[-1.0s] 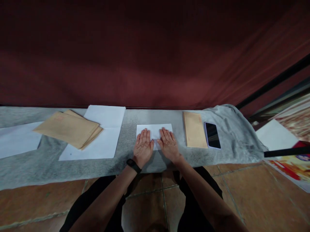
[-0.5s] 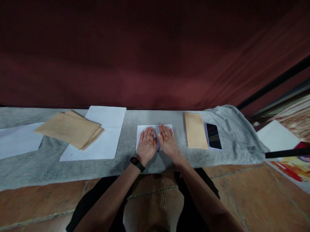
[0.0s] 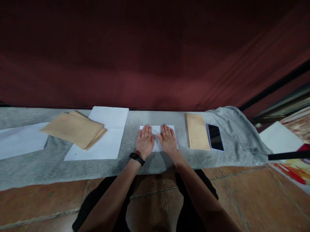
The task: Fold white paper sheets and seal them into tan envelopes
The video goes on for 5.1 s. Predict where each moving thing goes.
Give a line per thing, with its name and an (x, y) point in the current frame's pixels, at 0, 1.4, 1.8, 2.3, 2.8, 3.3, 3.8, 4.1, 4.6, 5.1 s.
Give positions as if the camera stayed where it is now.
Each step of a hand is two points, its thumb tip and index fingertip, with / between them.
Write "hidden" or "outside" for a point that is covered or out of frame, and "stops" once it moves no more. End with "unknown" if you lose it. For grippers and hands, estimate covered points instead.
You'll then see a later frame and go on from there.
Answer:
folded white paper sheet: (157, 138) (166, 133) (162, 134) (161, 136) (161, 136) (160, 139) stops
left hand: (152, 137)/(150, 128) (158, 148)/(166, 138) (153, 149)/(161, 144) (152, 150)/(155, 147) (151, 139)/(148, 144) (149, 142)/(148, 146) (149, 139)/(148, 141) (149, 137)/(147, 139) (149, 137)/(147, 139) (149, 137)/(146, 136)
right hand: (159, 135)/(162, 127) (171, 144)/(170, 144) (177, 149)/(176, 145) (173, 148)/(170, 150) (173, 140)/(173, 145) (172, 143)/(173, 147) (171, 140)/(173, 142) (172, 138)/(173, 138) (158, 145)/(157, 136) (158, 144)/(159, 134)

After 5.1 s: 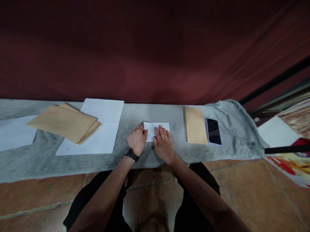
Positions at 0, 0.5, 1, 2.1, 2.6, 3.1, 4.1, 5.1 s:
left hand: (145, 131)/(142, 130) (163, 142)/(157, 129) (161, 144)/(153, 131) (158, 137)/(158, 126) (153, 134)/(150, 124) (149, 133)/(144, 124) (156, 145)/(154, 133) (158, 148)/(159, 137)
right hand: (154, 139)/(156, 129) (157, 142)/(156, 130) (164, 138)/(166, 128) (155, 132)/(156, 125) (159, 132)/(163, 123) (166, 132)/(169, 124) (158, 143)/(161, 131) (157, 142)/(156, 132)

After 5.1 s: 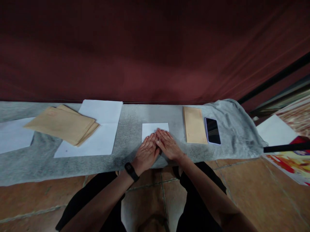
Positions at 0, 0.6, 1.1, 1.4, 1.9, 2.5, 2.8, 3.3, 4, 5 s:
left hand: (158, 149)/(158, 137) (154, 137)/(153, 127) (154, 136)/(150, 125) (151, 136)/(150, 126) (152, 136)/(150, 126) (152, 136)/(150, 125) (153, 137)/(152, 127) (152, 136)/(149, 125) (152, 135)/(149, 124) (150, 134)/(147, 124)
right hand: (157, 142)/(155, 132) (156, 143)/(156, 132) (160, 136)/(162, 126) (152, 138)/(152, 128) (158, 133)/(160, 123) (165, 132)/(169, 122) (154, 141)/(155, 130) (160, 138)/(162, 127) (164, 134)/(167, 124) (160, 134)/(164, 124)

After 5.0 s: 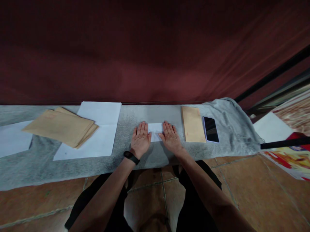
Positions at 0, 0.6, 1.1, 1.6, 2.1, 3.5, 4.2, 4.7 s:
folded white paper sheet: (154, 132) (155, 132) (151, 132) (164, 121) (156, 133) stops
left hand: (150, 134)/(146, 124) (147, 128)/(146, 122) (146, 125)/(144, 125) (154, 129)/(149, 121) (144, 137)/(142, 120) (156, 143)/(158, 131) (152, 138)/(147, 127) (152, 136)/(149, 126)
right hand: (160, 134)/(163, 124) (163, 133)/(166, 123) (151, 145)/(154, 127) (174, 124)/(164, 120) (167, 132)/(166, 127) (155, 138)/(154, 128) (160, 136)/(163, 125) (158, 145)/(158, 133)

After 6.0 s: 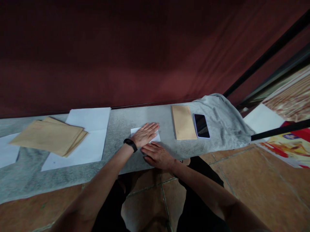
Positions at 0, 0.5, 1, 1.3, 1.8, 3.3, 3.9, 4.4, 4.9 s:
left hand: (155, 134)/(159, 128) (149, 128)/(149, 120) (143, 141)/(141, 130) (152, 154)/(150, 142) (152, 158)/(151, 149) (149, 144)/(151, 133) (139, 138)/(134, 128) (158, 145)/(161, 137) (156, 138)/(159, 129)
right hand: (145, 159)/(141, 152) (145, 156)/(140, 152) (149, 146)/(143, 144) (150, 140)/(144, 138) (136, 142)/(133, 136) (150, 142)/(151, 131) (154, 141)/(156, 130) (158, 135)/(158, 128) (158, 140)/(157, 132)

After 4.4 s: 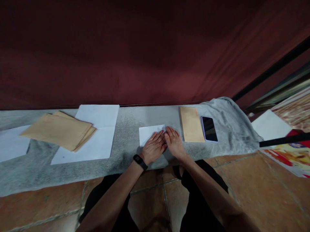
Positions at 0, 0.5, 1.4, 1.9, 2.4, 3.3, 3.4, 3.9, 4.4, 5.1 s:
left hand: (165, 145)/(168, 137) (164, 138)/(167, 130) (160, 147)/(163, 134) (158, 148)/(159, 136) (150, 147)/(146, 134) (153, 139)/(152, 128) (153, 138)/(151, 128) (149, 139)/(144, 128) (145, 147)/(152, 140) (142, 144)/(149, 138)
right hand: (166, 136)/(166, 129) (166, 140)/(165, 132) (159, 148)/(160, 136) (159, 151)/(161, 137) (162, 150)/(165, 137) (157, 138)/(160, 128) (157, 138)/(161, 127) (162, 137)/(166, 126) (153, 146)/(153, 134) (151, 144)/(151, 135)

